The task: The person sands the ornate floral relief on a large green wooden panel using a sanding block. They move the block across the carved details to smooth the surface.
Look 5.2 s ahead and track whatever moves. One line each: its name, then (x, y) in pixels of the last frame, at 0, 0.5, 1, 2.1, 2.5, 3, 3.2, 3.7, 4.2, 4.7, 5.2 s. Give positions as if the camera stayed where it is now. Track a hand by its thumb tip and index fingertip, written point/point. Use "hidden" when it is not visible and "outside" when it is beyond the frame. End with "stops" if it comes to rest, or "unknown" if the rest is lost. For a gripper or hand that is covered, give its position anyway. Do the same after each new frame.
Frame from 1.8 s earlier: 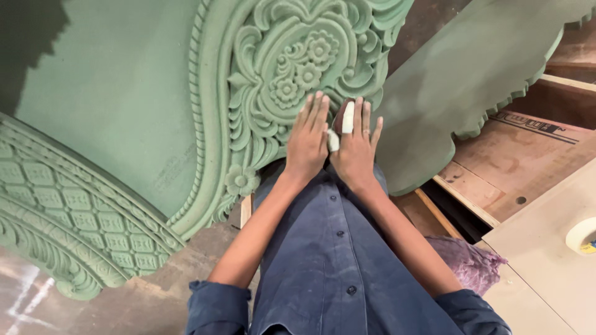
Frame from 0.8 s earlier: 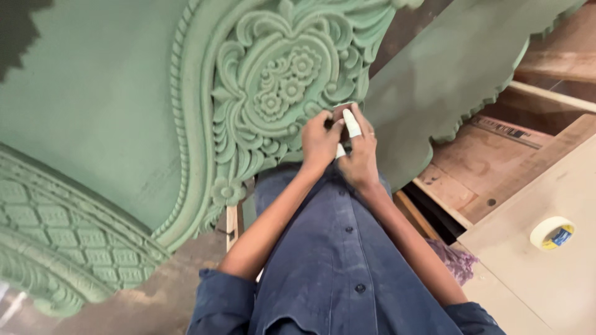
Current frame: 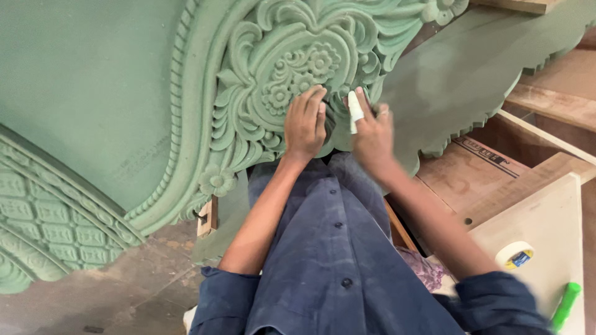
folded reddish-brown sandpaper: (348, 100) (346, 104) (354, 100) (351, 128) (367, 98) (357, 97) (344, 101) (381, 112) (381, 92) (378, 88) (373, 102)
left hand: (323, 104)/(323, 88) (321, 103)/(318, 84) (321, 101)/(318, 81) (347, 114)/(343, 116) (324, 112)/(319, 102) (312, 110)/(308, 100) (313, 109)/(311, 100) (350, 124)/(358, 102) (345, 129)/(354, 105) stops
right hand: (361, 120)/(351, 95) (361, 127)/(352, 98) (359, 123)/(349, 97) (348, 136)/(348, 117) (365, 119)/(365, 103) (355, 107)/(352, 99) (355, 108)/(351, 99) (386, 124)/(379, 106) (358, 118)/(382, 95) (353, 107)/(375, 97) (355, 109)/(384, 93)

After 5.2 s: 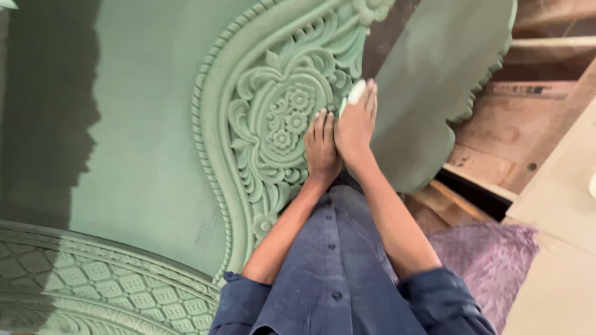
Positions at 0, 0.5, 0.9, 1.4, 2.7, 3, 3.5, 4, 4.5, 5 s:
folded reddish-brown sandpaper: (355, 102) (355, 115) (355, 126) (378, 117) (367, 146) (359, 138) (370, 127) (370, 128) (360, 134) (343, 116)
left hand: (339, 134)/(329, 111) (330, 137)/(327, 114) (329, 149)/(334, 126) (325, 146)/(323, 128) (355, 141)/(355, 142) (365, 137)/(362, 128) (360, 142)/(362, 121) (364, 139)/(369, 122) (352, 141)/(360, 127) (348, 117)/(338, 113)
right hand: (342, 113)/(362, 90) (351, 137)/(355, 112) (354, 145)/(355, 121) (360, 140)/(355, 121) (372, 148)/(371, 140) (368, 143)/(364, 138) (392, 161)/(388, 155) (388, 173)/(384, 167) stops

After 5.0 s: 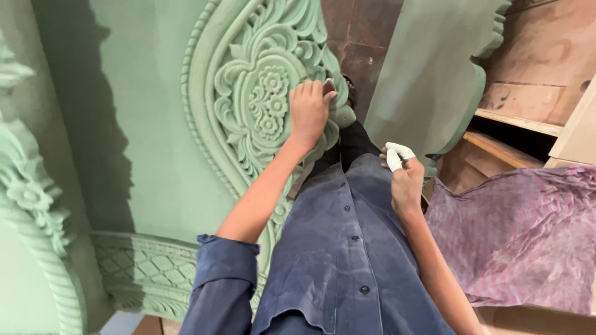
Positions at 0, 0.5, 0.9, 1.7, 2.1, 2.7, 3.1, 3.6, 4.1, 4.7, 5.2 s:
folded reddish-brown sandpaper: (329, 89) (347, 60) (350, 51) (347, 94) (338, 98) (356, 105) (321, 99) (343, 90) (345, 88) hidden hidden
left hand: (335, 90)/(323, 87) (351, 67)/(340, 73) (353, 50)/(344, 58) (334, 111)/(339, 89) (341, 120)/(337, 94) (341, 129)/(344, 98) (311, 129)/(309, 100) (304, 124)/(301, 99) (304, 123)/(302, 98) (309, 127)/(308, 102) (312, 128)/(314, 103)
right hand: (390, 150)/(386, 144) (390, 149)/(387, 139) (388, 149)/(385, 140) (402, 149)/(397, 141) (404, 152)/(399, 144) (397, 146)/(394, 138) (332, 133)/(320, 104) (342, 129)/(336, 94) (331, 131)/(348, 88) (335, 126)/(355, 106) (330, 112)/(365, 97)

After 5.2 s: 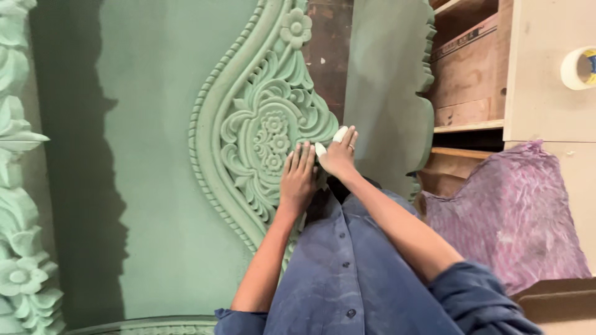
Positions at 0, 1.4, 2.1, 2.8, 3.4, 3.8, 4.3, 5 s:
folded reddish-brown sandpaper: hidden (321, 128) (337, 128) (325, 124) (346, 147) (341, 159) (353, 140) (355, 147)
left hand: (316, 167)/(313, 145) (318, 160)/(310, 141) (323, 156)/(317, 140) (326, 157)/(322, 140) (324, 157)/(319, 139) (320, 155)/(311, 140) stops
right hand: (323, 152)/(349, 133) (345, 144)/(323, 126) (342, 133)/(340, 125) (338, 134)/(332, 128) (355, 151)/(346, 143) (352, 157)/(345, 156) (359, 151)/(343, 144) (363, 143)/(348, 144)

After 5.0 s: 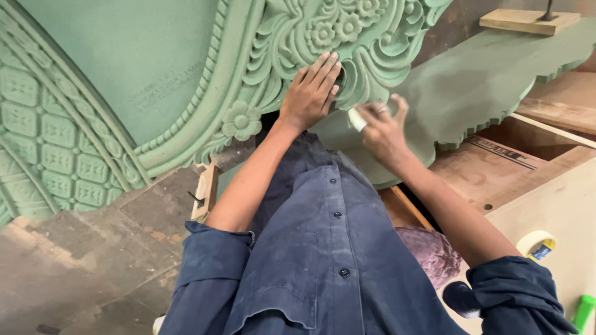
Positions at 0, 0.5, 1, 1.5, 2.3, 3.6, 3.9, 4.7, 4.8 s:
folded reddish-brown sandpaper: (363, 114) (350, 113) (346, 93) (345, 97) (356, 65) (363, 83) (358, 82) (353, 49) (360, 68)
left hand: (334, 87)/(337, 63) (331, 86)/(335, 62) (329, 80)/(331, 56) (329, 75)/(330, 50) (331, 75)/(332, 50) (329, 72)/(328, 47) (328, 72)/(326, 47) stops
right hand: (372, 116)/(361, 106) (360, 116)/(348, 108) (353, 106)/(343, 99) (345, 104)/(344, 97) (351, 68)/(358, 78) (355, 82)/(360, 92) (353, 76)/(356, 87) (358, 59)/(362, 53) (355, 71)/(360, 70)

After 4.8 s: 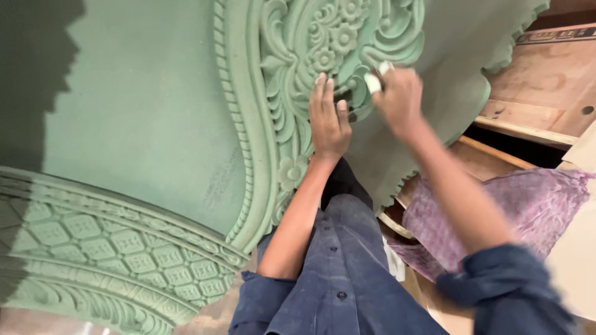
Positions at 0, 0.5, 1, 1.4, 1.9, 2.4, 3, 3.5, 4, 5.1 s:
folded reddish-brown sandpaper: (377, 75) (388, 70) (399, 84) (378, 86) (401, 103) (380, 112) (376, 128) (379, 112) (377, 122) (375, 123)
left hand: (344, 97)/(332, 75) (343, 93)/(331, 70) (351, 93)/(342, 70) (354, 90)/(345, 68) (356, 85)/(347, 64) (358, 86)/(348, 64) (353, 92)/(343, 72) (354, 90)/(346, 71) (355, 90)/(346, 70) (353, 94)/(344, 75)
right hand: (373, 80)/(378, 77) (393, 97)/(393, 76) (392, 101)/(397, 87) (373, 115)/(378, 102) (386, 119)/(395, 98) (362, 126)/(374, 97) (372, 136)/(374, 126) (371, 130)/(373, 116) (375, 130)/(376, 105) (371, 130)/(387, 99)

